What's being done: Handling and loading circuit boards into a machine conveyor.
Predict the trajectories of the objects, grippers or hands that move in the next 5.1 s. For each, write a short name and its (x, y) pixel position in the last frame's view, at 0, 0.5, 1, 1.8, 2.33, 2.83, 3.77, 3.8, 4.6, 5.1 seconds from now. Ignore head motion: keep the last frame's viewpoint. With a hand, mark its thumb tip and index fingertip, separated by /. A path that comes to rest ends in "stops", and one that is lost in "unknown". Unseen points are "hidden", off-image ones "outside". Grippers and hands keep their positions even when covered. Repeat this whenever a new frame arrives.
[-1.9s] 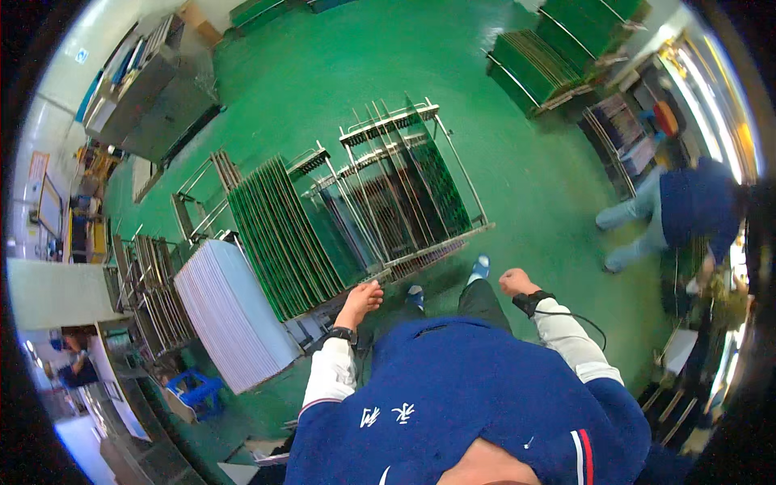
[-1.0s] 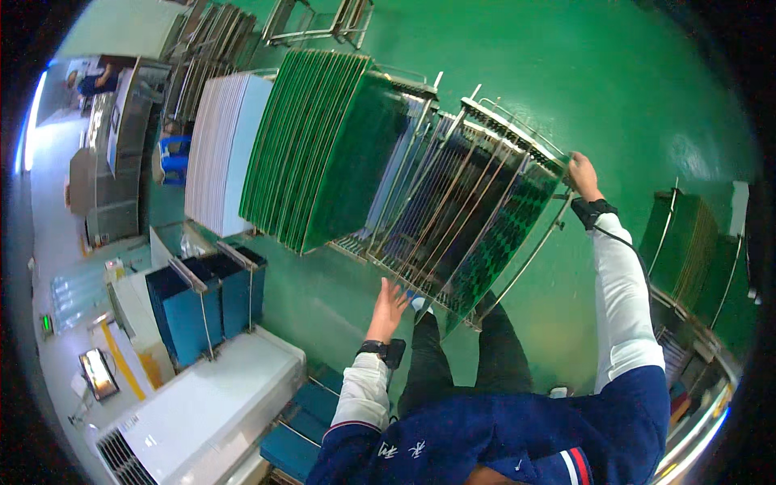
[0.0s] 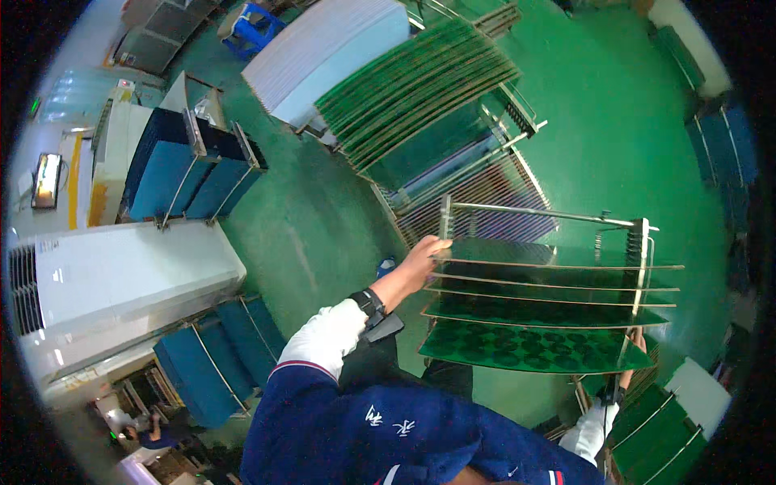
metal slotted board rack: (540, 289) (466, 250) (269, 221) (165, 107) (156, 63) (155, 49) (140, 75) (139, 77) (153, 98) (163, 105)
green circuit board: (533, 346) (449, 343) (274, 319) (147, 143) (136, 88) (145, 46) (130, 66) (130, 67) (135, 95) (149, 95)
green circuit board: (543, 312) (506, 283) (281, 248) (158, 115) (147, 73) (152, 43) (127, 78) (127, 79) (141, 105) (155, 103)
green circuit board: (546, 291) (499, 253) (242, 221) (145, 104) (139, 61) (144, 41) (121, 80) (122, 81) (136, 108) (149, 111)
green circuit board: (548, 274) (496, 221) (207, 197) (132, 97) (131, 54) (136, 40) (116, 82) (117, 83) (132, 111) (143, 117)
left hand: (444, 240)/(444, 245) (292, 173)/(323, 181) (143, 231)/(160, 225) (107, 165)/(110, 152) (101, 120)/(98, 111) (103, 105)/(107, 101) (106, 123)/(106, 125) (106, 125)/(106, 128) (121, 138)/(125, 141) (131, 151)/(145, 148)
right hand: (629, 332)/(637, 325) (651, 333)/(670, 320) (557, 256)/(576, 229) (268, 9)/(276, 5) outside outside (160, 23)/(169, 23) (159, 26)/(167, 25) (161, 62)/(167, 60) (168, 65)/(170, 65)

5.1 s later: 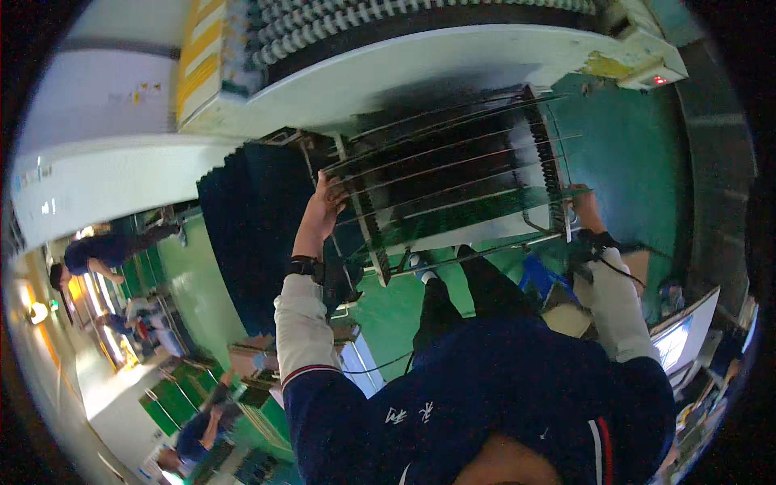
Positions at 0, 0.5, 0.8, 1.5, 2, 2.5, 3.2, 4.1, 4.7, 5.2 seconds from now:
green circuit board: (461, 212) (437, 235) (428, 243) (406, 100) outside outside stops
green circuit board: (455, 188) (432, 176) (432, 176) (432, 176) (432, 176) (432, 176) (432, 176) (443, 173) (430, 159) (430, 12)
green circuit board: (449, 164) (431, 151) stops
green circuit board: (443, 143) (424, 136) stops
left hand: (317, 173)/(339, 179) (278, 241)/(308, 227) (259, 288)/(280, 275) (298, 319)/(309, 304) (299, 321)/(309, 310) (321, 331)/(331, 320) (356, 329)/(367, 321) (359, 317)/(371, 309) (346, 295)/(354, 290) (363, 301)/(362, 293)
right hand: (573, 185)/(571, 185) (486, 220)/(482, 203) (479, 211)/(484, 200) (585, 100)/(581, 80) outside outside (418, 171)/(413, 162) (452, 190)/(453, 188) (529, 153)/(529, 128) (532, 55)/(527, 53)

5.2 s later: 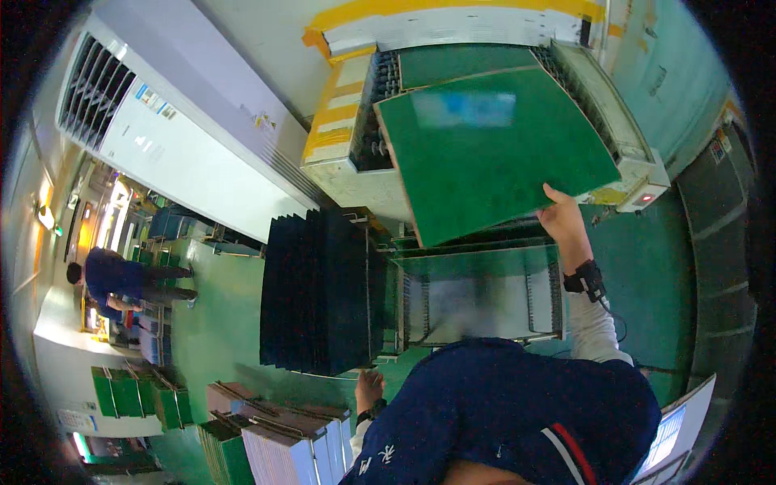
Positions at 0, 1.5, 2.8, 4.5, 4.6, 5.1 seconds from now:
green circuit board: (491, 152) (484, 133) (449, 125) stops
green circuit board: (475, 258) (475, 258) (457, 264) (459, 252) stops
left hand: (373, 375)/(374, 370) (370, 395)/(380, 391) (387, 392)/(395, 390) (323, 330)/(298, 332) (323, 330)/(298, 332) unknown
right hand: (547, 186)/(545, 185) (519, 171)/(516, 177) (490, 263)/(491, 252) (496, 241)/(496, 227) (495, 242)/(496, 227) (491, 246)/(495, 226)

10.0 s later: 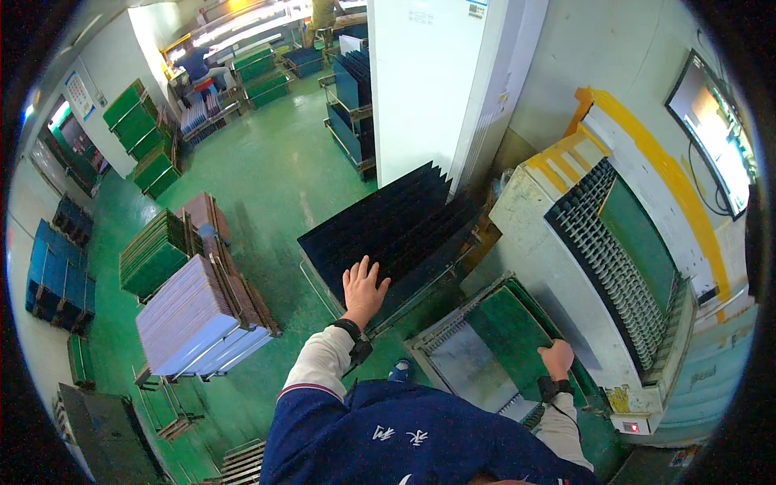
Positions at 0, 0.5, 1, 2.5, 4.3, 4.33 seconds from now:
green circuit board: (513, 339) (513, 340) (513, 340) (574, 357) (647, 301) (646, 300)
right hand: (542, 350)/(553, 347) (542, 350)/(553, 346) (542, 352)/(554, 346) (562, 366)/(568, 366) (607, 323)/(597, 321) (606, 323)/(596, 322)

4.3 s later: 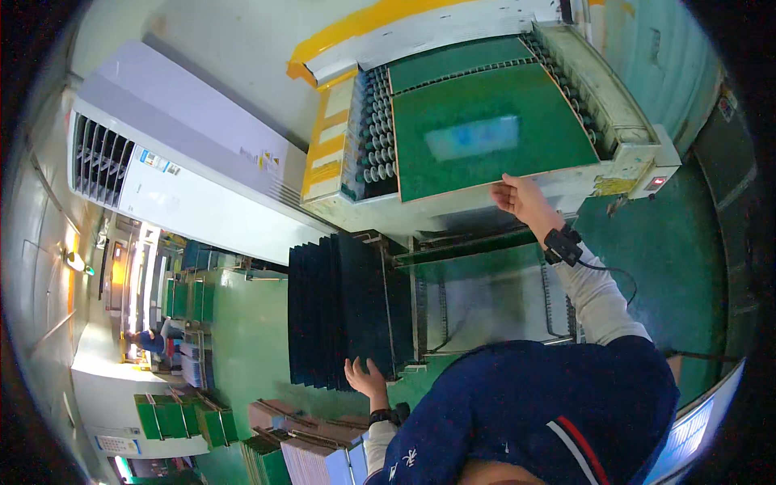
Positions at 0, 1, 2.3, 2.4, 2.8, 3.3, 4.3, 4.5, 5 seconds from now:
green circuit board: (489, 130) (458, 135) stops
green circuit board: (479, 259) (476, 258) (473, 262) (474, 261) (475, 263) (480, 211) (502, 225) (492, 224) (505, 210)
left hand: (368, 361)/(357, 359) (430, 368)/(424, 362) (430, 372)/(434, 378) (429, 371)/(433, 376) (422, 367)/(428, 372) (416, 374)/(421, 374) (417, 361)/(419, 363) stops
right hand: (506, 174)/(498, 184) (495, 266)/(499, 259) (502, 247)/(498, 233) (501, 245)/(497, 230) (509, 246)/(505, 229) (547, 204)/(547, 191) (525, 288)/(521, 286) (507, 292)/(501, 293) (509, 274)/(503, 279)

